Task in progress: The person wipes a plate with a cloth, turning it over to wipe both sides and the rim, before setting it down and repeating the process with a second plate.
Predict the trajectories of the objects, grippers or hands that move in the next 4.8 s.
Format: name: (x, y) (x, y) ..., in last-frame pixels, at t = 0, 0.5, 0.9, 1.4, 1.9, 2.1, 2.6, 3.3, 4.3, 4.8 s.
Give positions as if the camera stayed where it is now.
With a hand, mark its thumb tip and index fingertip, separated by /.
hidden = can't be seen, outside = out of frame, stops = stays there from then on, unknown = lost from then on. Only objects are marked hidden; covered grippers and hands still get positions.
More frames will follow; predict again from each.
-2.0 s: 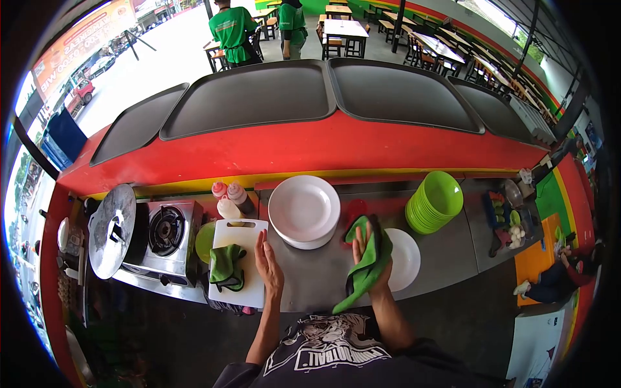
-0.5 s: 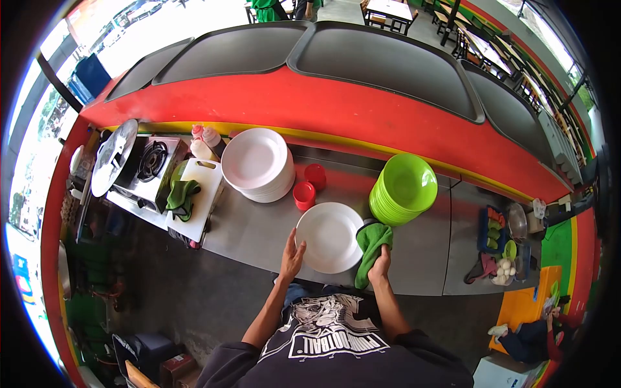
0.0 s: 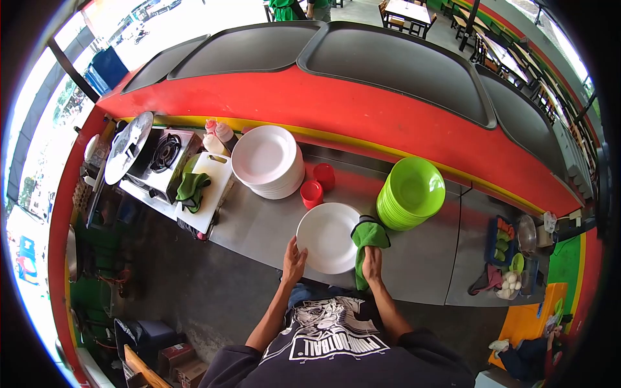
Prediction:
green cloth: (369, 242) (346, 241) (311, 251) (293, 240) (283, 255) (285, 226) (265, 242) (308, 236) (321, 232) (298, 232)
white plate: (329, 238) (316, 238) (298, 241) (299, 250) (288, 245) (289, 252) (271, 229) (262, 240) (276, 226) (281, 265)
left hand: (306, 250)/(298, 236) (291, 248)/(281, 234) (265, 248)/(269, 239) (253, 244)/(269, 242) (245, 241)/(260, 238) (245, 245)/(261, 243) (230, 224)/(246, 226) (222, 232)/(237, 234) (230, 227)/(240, 220) (264, 243)/(264, 239)
right hand: (366, 245)/(363, 241) (334, 256)/(332, 249) (306, 269)/(302, 263) (279, 258)/(278, 247) (272, 278)/(267, 263) (269, 245)/(267, 229) (254, 263)/(251, 240) (291, 240)/(294, 227) (304, 233)/(310, 221) (297, 246)/(294, 224)

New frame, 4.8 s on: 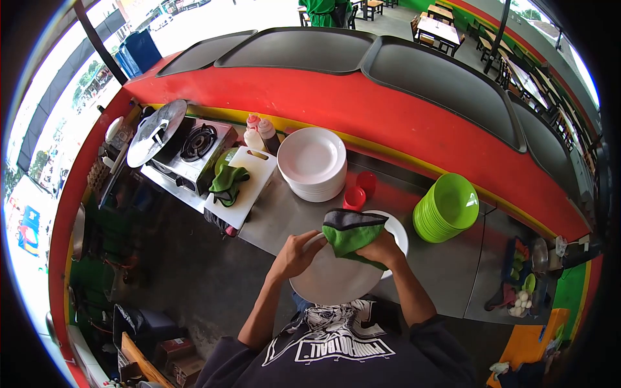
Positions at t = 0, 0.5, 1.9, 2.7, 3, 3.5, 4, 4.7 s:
green cloth: (353, 234) (371, 238) (382, 234) (378, 236) (368, 243) (395, 230) (395, 247) (373, 228)
white plate: (336, 266) (331, 226) (340, 247) (336, 233) (335, 268) (332, 244) (354, 230) (349, 242)
left hand: (324, 241)/(321, 238) (291, 224)/(297, 219) (323, 227)/(323, 221) (303, 225)/(304, 221) (327, 246)/(325, 238) (294, 225)/(299, 221) (301, 238)/(314, 230) (304, 223)/(317, 236)
right hand: (351, 247)/(350, 225) (357, 236)/(364, 227) (366, 241)/(370, 224) (365, 236)/(369, 227) (356, 255)/(358, 233) (384, 236)/(386, 225) (389, 227)/(399, 217) (355, 233)/(357, 215)

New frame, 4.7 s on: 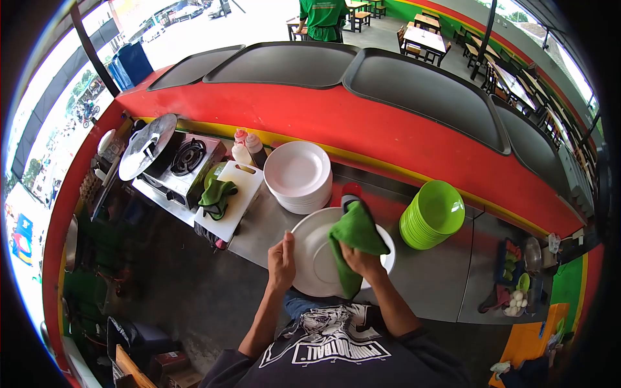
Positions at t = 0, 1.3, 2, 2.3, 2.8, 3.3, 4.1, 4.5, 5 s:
green cloth: (356, 237) (360, 232) (347, 264) (321, 264) (328, 247) (351, 263) (338, 202) (322, 201) (315, 199)
white plate: (333, 251) (327, 249) (317, 232) (330, 243) (337, 257) (323, 251) (289, 200) (291, 179) (295, 170)
left hand: (288, 234)/(302, 246) (278, 233)/(299, 243) (268, 229)/(290, 233) (287, 226)/(306, 242) (296, 235)/(309, 254) (263, 242)/(277, 260) (256, 189)/(259, 182) (261, 177)/(257, 165) (269, 173)/(260, 163)
right hand: (338, 242)/(340, 225) (344, 233)/(347, 221) (330, 275)/(331, 259) (303, 276)/(300, 248) (316, 251)/(315, 224) (375, 236)/(356, 232) (325, 201)/(337, 195) (313, 196)/(324, 193) (305, 195)/(314, 193)

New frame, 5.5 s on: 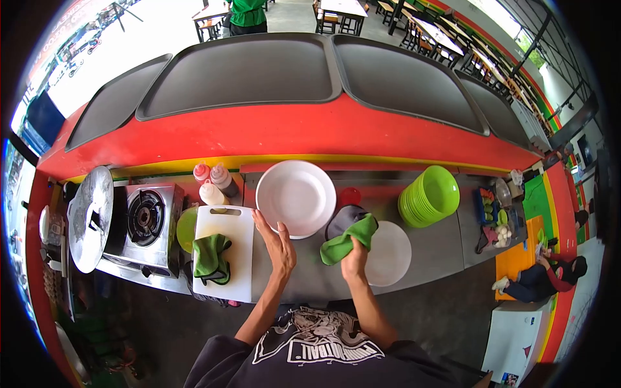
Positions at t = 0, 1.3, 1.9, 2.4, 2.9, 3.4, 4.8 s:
green cloth: (348, 234) (414, 254) (395, 255) (364, 257) (303, 278) (301, 289) (337, 277)
white plate: (382, 253) (375, 254) (358, 260) (347, 275) (311, 280) (313, 285) (300, 292)
left hand: (282, 223)/(256, 210) (369, 265)/(356, 255) (345, 281)/(343, 270) (325, 293)/(327, 283) (269, 289)/(278, 280) (268, 290)/(282, 285) (261, 300)/(266, 295)
right hand: (354, 234)/(355, 225) (408, 262)/(404, 256) (390, 273)/(385, 261) (352, 277)/(348, 255) (292, 292)/(287, 268) (291, 305)/(282, 287) (325, 280)/(325, 267)

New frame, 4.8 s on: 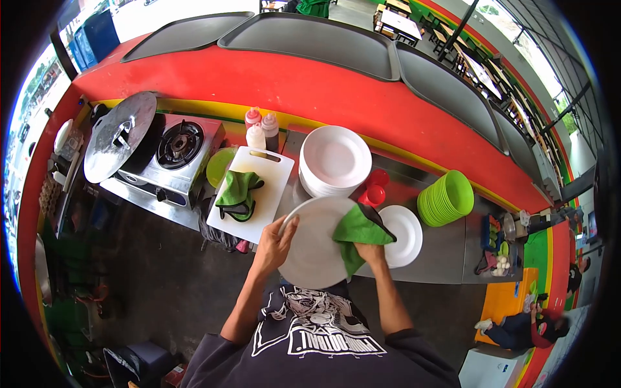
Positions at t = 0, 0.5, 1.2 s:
left hand: (297, 220)/(298, 222) (295, 213)/(298, 218) (301, 214)/(301, 210)

